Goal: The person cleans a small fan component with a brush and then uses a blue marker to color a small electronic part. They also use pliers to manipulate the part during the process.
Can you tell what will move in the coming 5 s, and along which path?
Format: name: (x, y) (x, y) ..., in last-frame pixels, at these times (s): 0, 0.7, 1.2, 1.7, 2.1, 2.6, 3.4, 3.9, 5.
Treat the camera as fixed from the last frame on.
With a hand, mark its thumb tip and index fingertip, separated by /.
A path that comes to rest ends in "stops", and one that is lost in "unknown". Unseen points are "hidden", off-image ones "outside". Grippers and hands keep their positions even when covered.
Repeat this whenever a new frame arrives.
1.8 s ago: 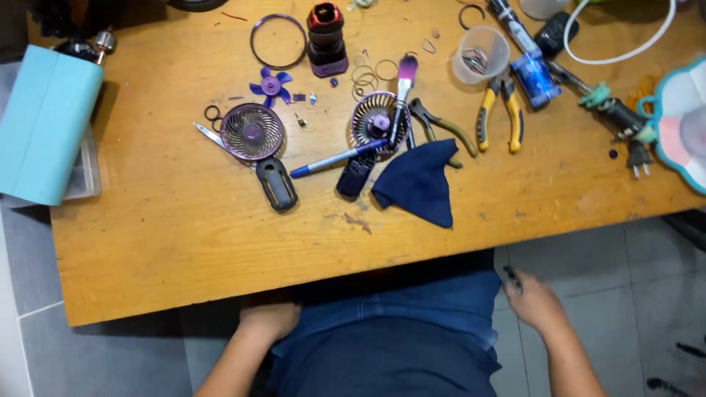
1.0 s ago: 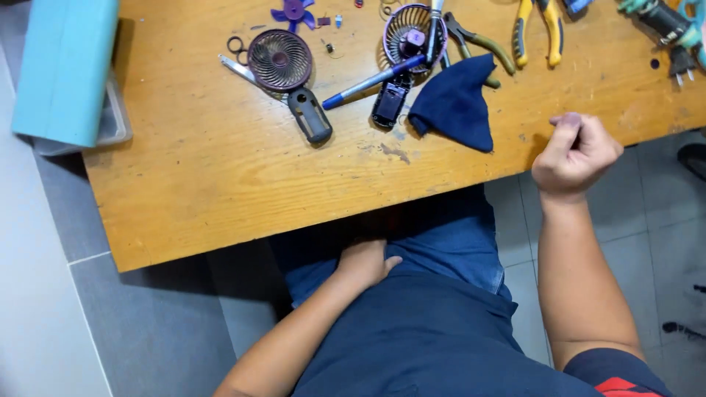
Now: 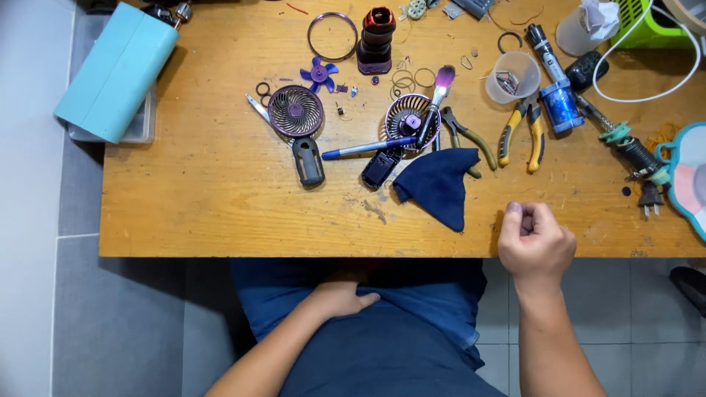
blue and silver marker: (368, 148) (368, 148) (368, 148) (368, 148) (372, 146) (269, 39) (274, 69) stops
pink-bristled brush with black handle: (434, 106) (434, 106) (434, 106) (434, 106) (434, 106) (437, 111) (446, 101) (454, 90) (438, 110)
dark fan housing with grille and handle: (405, 135) (405, 135) (405, 135) (405, 135) (405, 135) (405, 135) (400, 136) (395, 129) (403, 114)
left hand: (383, 295)/(369, 279) (373, 297)/(369, 286) (381, 283)/(367, 280) (389, 229)/(393, 210) (360, 153)/(356, 142) (268, 71)/(265, 45) (391, 163)/(365, 146) (391, 156)/(375, 151) (383, 132)/(383, 122)
right hand: (516, 206)/(516, 220) (521, 208)/(520, 223) (507, 214)/(519, 211) (473, 166)/(472, 162) (451, 102)/(426, 83) (451, 113)/(422, 103) (431, 113)/(434, 94) (438, 85)/(434, 79) (423, 106)/(423, 97)

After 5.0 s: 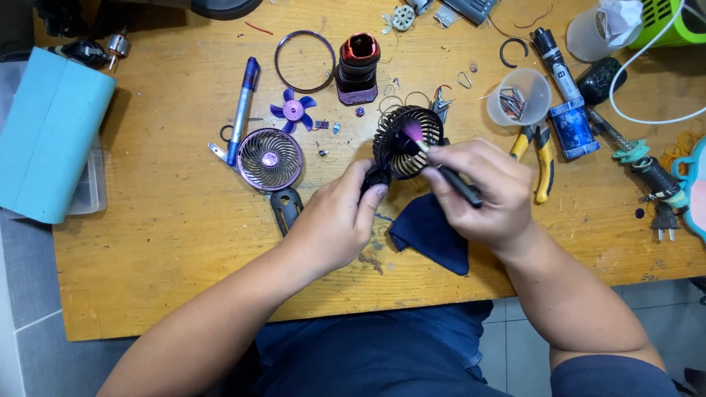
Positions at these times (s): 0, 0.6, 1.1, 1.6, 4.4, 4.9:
pink-bristled brush with black handle: (443, 168) (431, 189) (465, 160) (448, 169) hidden hidden
dark fan housing with grille and handle: (399, 154) (406, 153) (398, 137) (396, 136) (406, 146) (404, 145)
left hand: (379, 186)/(377, 166) (385, 187)/(382, 157) (378, 176)/(379, 152) (382, 181)/(384, 157) (377, 183)/(383, 166) (377, 180)/(382, 164)
right hand: (425, 166)/(425, 157) (414, 190)/(409, 175) (452, 158)/(459, 150) (431, 177)/(437, 160) outside unknown

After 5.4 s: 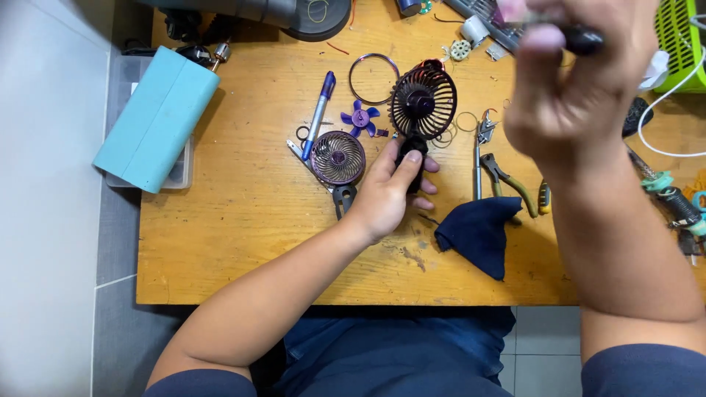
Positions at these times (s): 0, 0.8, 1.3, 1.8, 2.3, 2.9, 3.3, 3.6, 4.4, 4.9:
pink-bristled brush with black handle: hidden (522, 146) (491, 167) (472, 194) (497, 177) (538, 175) (545, 165) (515, 157) (490, 153) (494, 180)
dark fan housing with grille and handle: (419, 119) (449, 147) (444, 145) (436, 139) (436, 139) (453, 146) (453, 174) (441, 163) (448, 160) (448, 160)
tiny black and metal electronic part: (380, 156) (380, 156) (380, 156) (380, 156) (380, 156) (380, 156) (380, 156) (380, 156) (381, 159) (428, 170)
left hand: (416, 154)/(423, 150) (428, 179)/(435, 184) (416, 164)/(432, 186) (419, 165)/(430, 178) (429, 176)/(441, 178) (441, 185)/(449, 178) (451, 206)/(435, 205) (443, 203)/(420, 204) (375, 160)/(368, 163) (431, 171)/(428, 168)

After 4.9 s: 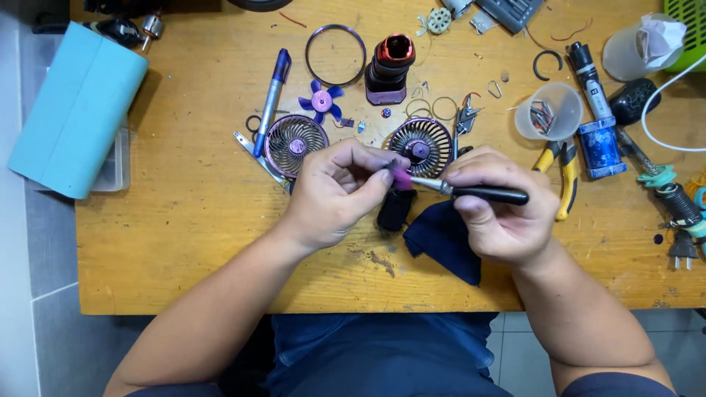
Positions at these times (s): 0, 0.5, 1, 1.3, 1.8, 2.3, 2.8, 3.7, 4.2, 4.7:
pink-bristled brush with black handle: (460, 190) (454, 192) (474, 184) (476, 179) (506, 162) (492, 162) (505, 149) (458, 202) (448, 210) (489, 210)
tiny black and metal electronic part: (392, 170) (399, 172) (398, 176) (397, 170) (406, 173) (407, 174) (406, 176) (414, 187) (417, 190) (409, 180)
left hand: (391, 174)/(388, 171) (400, 182)/(394, 176) (397, 183)/(390, 182) (398, 183)/(377, 124) (398, 184)/(380, 123) (402, 188)/(390, 139) (402, 186)/(399, 143) (408, 192)/(409, 166) (409, 191)/(415, 168) (404, 183)/(408, 177)
right hand: (462, 195)/(457, 174) (452, 197)/(450, 180) (482, 184)/(478, 168) (487, 177)/(480, 163) (502, 166)/(496, 153) (482, 167)/(481, 156) (494, 156)/(498, 143) (427, 185)/(426, 174) (426, 185)/(428, 181) (496, 220)/(492, 202)

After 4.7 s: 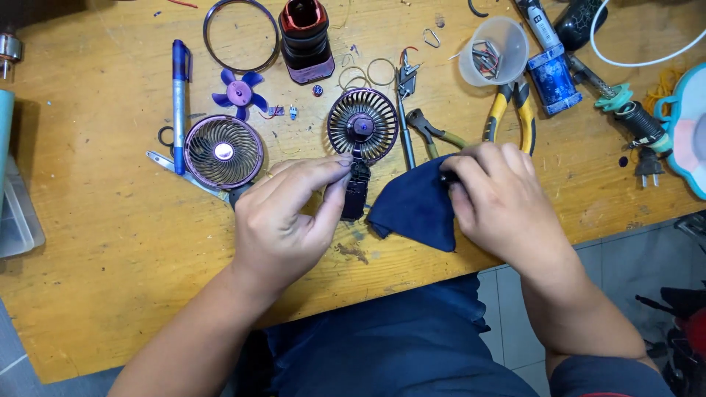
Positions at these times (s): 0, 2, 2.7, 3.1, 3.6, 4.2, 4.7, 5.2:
pink-bristled brush with black handle: (448, 176) (451, 220) stops
olive-handled cutting pliers: (432, 135) (432, 135) (435, 114) (462, 103) (395, 172) (392, 190) stops
tiny black and metal electronic part: (351, 169) (349, 180) (337, 161) (334, 158) (326, 163) (349, 178) stops
left hand: (343, 176)/(344, 169) (343, 185)/(355, 174) (333, 176)/(329, 150) (324, 171)/(319, 152) (324, 176)/(321, 160) (340, 188)/(341, 174) (341, 191)/(343, 176) (342, 191)/(345, 179)

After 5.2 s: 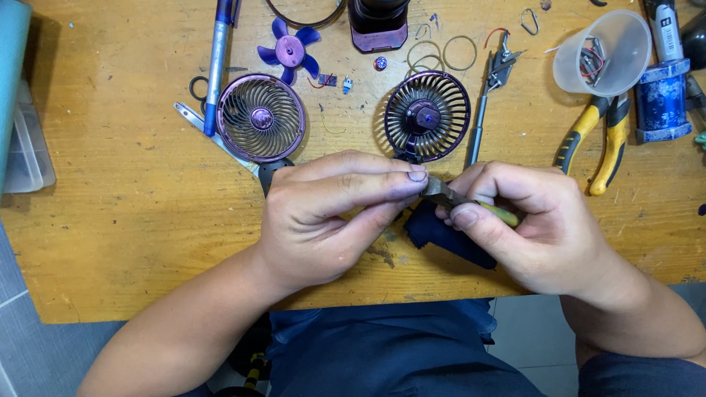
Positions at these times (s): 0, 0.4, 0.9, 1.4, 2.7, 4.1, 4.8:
pink-bristled brush with black handle: (537, 237) (537, 237) (537, 237) (537, 237) (537, 237) (537, 237) (544, 202)
olive-handled cutting pliers: (461, 201) (461, 201) (463, 207) (460, 200) (523, 103) (518, 99) (528, 115)
tiny black and metal electronic part: (424, 190) (422, 188) (420, 186) (418, 184) (369, 134) (383, 155) (400, 151)
left hand: (407, 196)/(418, 185) (406, 196)/(419, 185) (412, 202)/(423, 191) (410, 190)/(417, 175) (363, 148)/(378, 119) (374, 167)/(384, 144) (394, 170)/(402, 138)
right hand: (456, 210)/(462, 223) (456, 211)/(463, 224) (458, 215)/(475, 226) (453, 210)/(479, 207) (518, 137)/(550, 145) (519, 135)/(549, 125) (558, 199)/(557, 164)

